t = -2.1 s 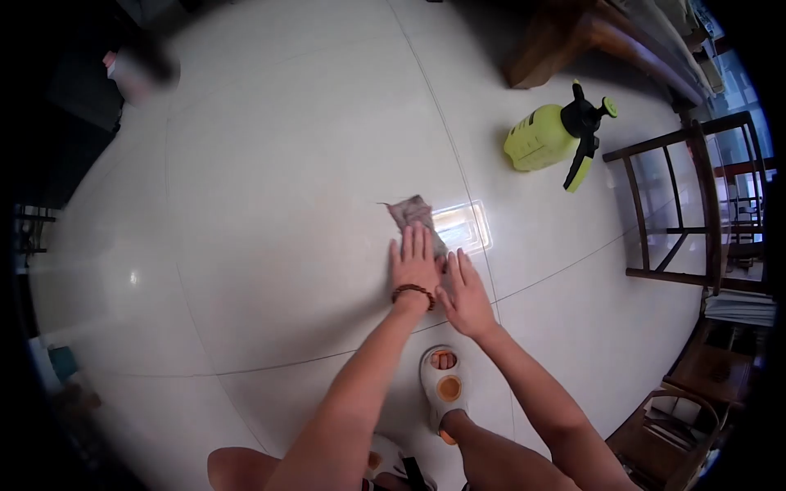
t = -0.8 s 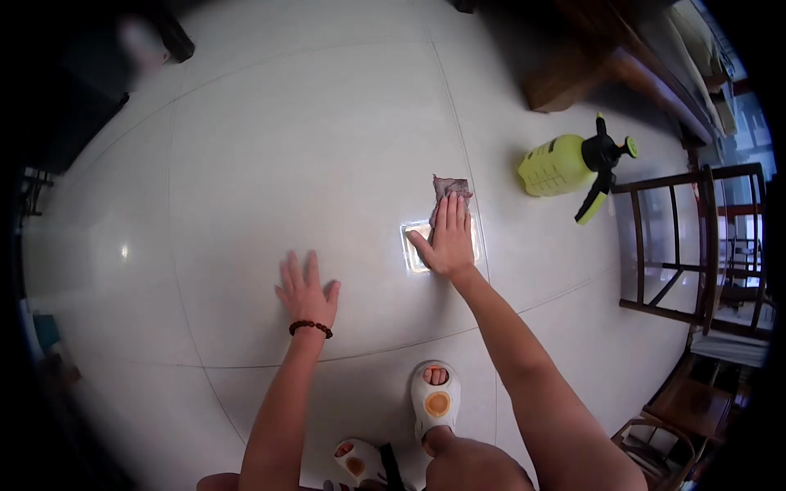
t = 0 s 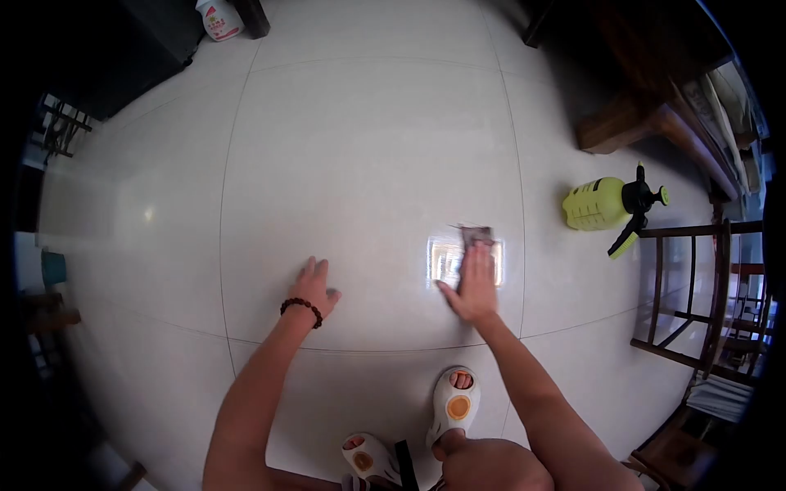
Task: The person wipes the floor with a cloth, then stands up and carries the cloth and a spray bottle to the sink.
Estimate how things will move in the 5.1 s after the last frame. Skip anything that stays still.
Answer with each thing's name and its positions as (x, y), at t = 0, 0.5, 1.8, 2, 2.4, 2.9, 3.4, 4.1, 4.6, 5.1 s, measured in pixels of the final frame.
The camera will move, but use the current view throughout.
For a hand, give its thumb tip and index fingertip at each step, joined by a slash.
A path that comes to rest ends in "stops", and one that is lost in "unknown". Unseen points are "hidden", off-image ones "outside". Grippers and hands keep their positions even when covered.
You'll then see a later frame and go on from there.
gray-brown cleaning cloth: (475, 252) (415, 273) (231, 275) (335, 281) (291, 287) (346, 288) (466, 285) (494, 288) (485, 266) (461, 271)
left hand: (337, 293)/(321, 261) (315, 312)/(315, 293) (262, 286)/(241, 266) (372, 307)/(353, 276) (312, 308)/(294, 280) (373, 315)/(354, 282) (420, 300)/(406, 270) (399, 310)/(375, 262) stops
right hand: (441, 284)/(475, 247) (372, 311)/(411, 272) (374, 280)/(404, 227) (377, 279)/(404, 228) (378, 277)/(404, 228) (399, 270)/(418, 234) (453, 311)/(473, 279) (456, 312)/(480, 282) (453, 295)/(473, 262) (425, 303)/(442, 271)

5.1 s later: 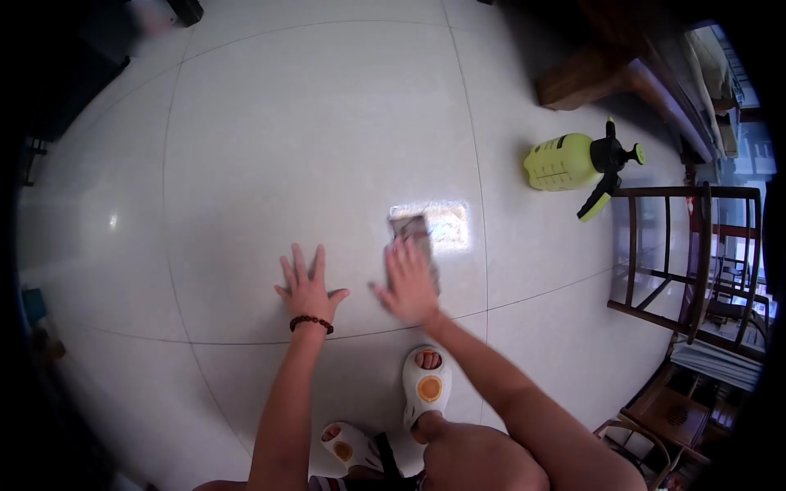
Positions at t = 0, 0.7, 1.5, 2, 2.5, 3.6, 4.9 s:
gray-brown cleaning cloth: (413, 245) (406, 272) (247, 281) (190, 316) (322, 292) (413, 111) (312, 77)
left hand: (345, 295)/(319, 247) (387, 322)/(386, 296) (278, 298)/(257, 274) (216, 316)/(194, 301) (325, 296)/(299, 268) (296, 206)/(233, 163) (292, 199)/(234, 168)
right hand: (377, 284)/(392, 247) (409, 305)/(405, 276) (319, 267)/(333, 209) (314, 268)/(332, 211) (318, 304)/(320, 260) (395, 120)/(418, 95) (306, 98)/(319, 65)

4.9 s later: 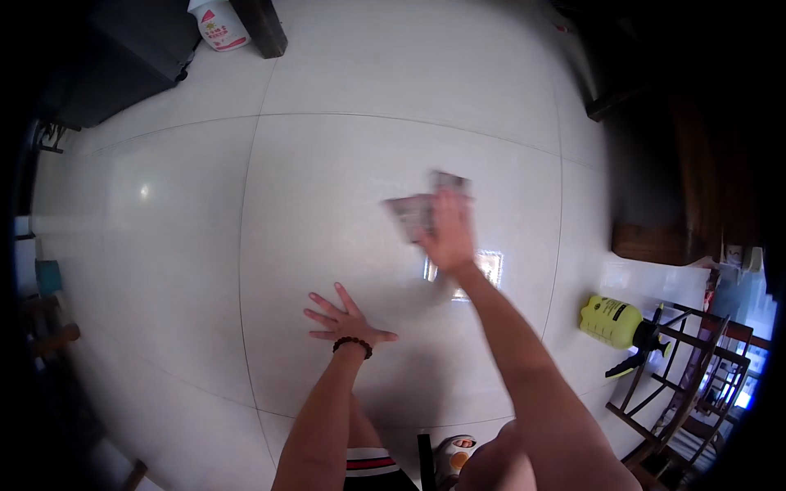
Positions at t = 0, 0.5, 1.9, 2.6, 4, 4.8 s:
gray-brown cleaning cloth: (430, 206) (412, 169) (452, 183) (401, 174) (494, 187) (294, 130)
left hand: (396, 337)/(333, 287) (394, 335)/(333, 287) (392, 337)/(332, 286) (396, 336)/(333, 287) (389, 228)/(376, 200) (370, 247)/(357, 224)
right hand: (420, 229)/(439, 193) (393, 186)/(416, 158) (479, 191)/(475, 173) (381, 217)/(390, 184) (456, 216)/(478, 194) (277, 159)/(286, 127)

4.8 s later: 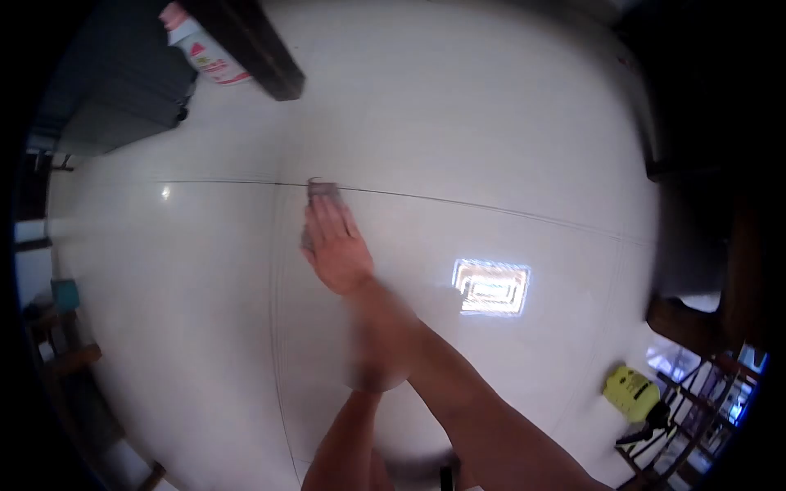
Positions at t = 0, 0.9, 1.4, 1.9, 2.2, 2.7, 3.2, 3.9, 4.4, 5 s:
gray-brown cleaning cloth: (323, 211) (521, 244) (306, 262) (582, 296) (529, 300) (365, 294) (602, 313) (411, 303) (304, 314) (581, 336)
left hand: (414, 343)/(399, 312) (408, 348)/(390, 317) (359, 365)/(337, 343) (359, 364)/(336, 340) (360, 365)/(336, 343) (358, 365)/(329, 345) (358, 365)/(328, 347) (360, 368)/(326, 347) (359, 391)/(331, 371) (357, 392)/(326, 375)
right hand: (305, 248)/(313, 207) (488, 260)/(517, 234) (287, 295)/(295, 258) (564, 302)/(586, 284) (501, 308)/(528, 288) (348, 325)/(357, 291) (590, 317)/(601, 302) (395, 327)/(402, 300) (296, 337)/(294, 312) (560, 345)/(580, 328)

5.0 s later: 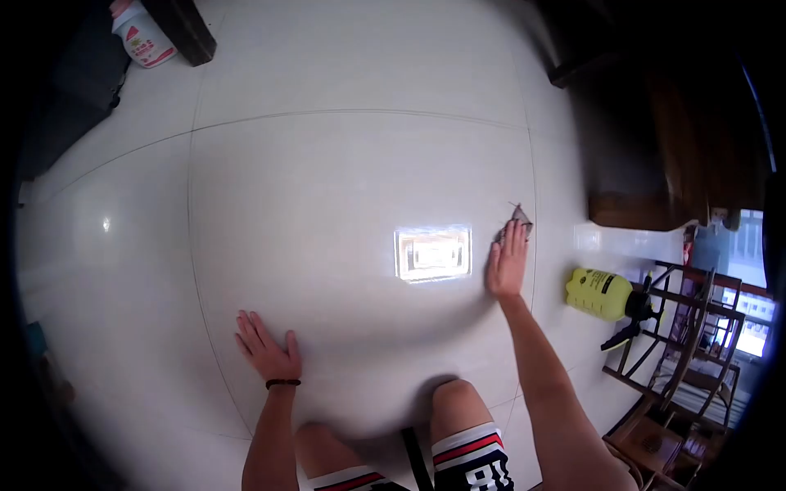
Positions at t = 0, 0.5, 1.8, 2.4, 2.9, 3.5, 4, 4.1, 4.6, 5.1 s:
gray-brown cleaning cloth: (515, 228) (285, 216) (360, 200) (453, 246) (180, 270) (175, 273) (237, 201) (176, 245) (430, 185) (253, 228)
right hand: (494, 243)/(512, 221) (266, 248)/(272, 212) (353, 230)/(353, 200) (464, 250)/(470, 230) (191, 263)/(190, 259) (178, 288)/(176, 272) (236, 230)/(229, 205) (181, 265)/(174, 250) (414, 201)/(415, 192) (279, 219)/(263, 212)

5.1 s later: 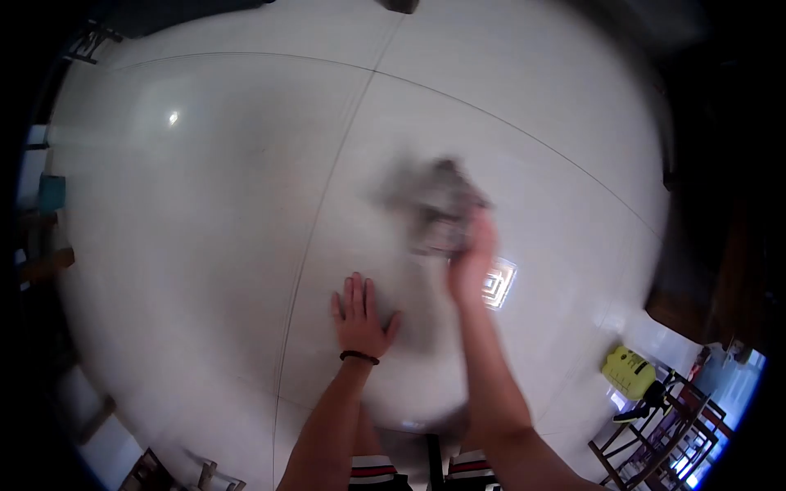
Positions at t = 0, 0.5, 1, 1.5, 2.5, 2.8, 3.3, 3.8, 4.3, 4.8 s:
gray-brown cleaning cloth: (446, 209) (262, 248) (520, 298) (511, 312) (371, 313) (320, 357) (526, 348) (352, 393) (428, 380) (492, 382)
left hand: (396, 312)/(364, 280) (395, 313)/(364, 281) (398, 314)/(369, 281) (398, 312)/(373, 284) (357, 427)/(297, 392) stops
right hand: (483, 214)/(461, 199) (275, 246)/(274, 243) (510, 325)/(520, 304) (489, 338)/(508, 317) (348, 339)/(376, 305) (335, 374)/(324, 355) (496, 357)/(527, 343) (370, 396)/(348, 389) (420, 397)/(420, 384) (502, 393)/(504, 376)

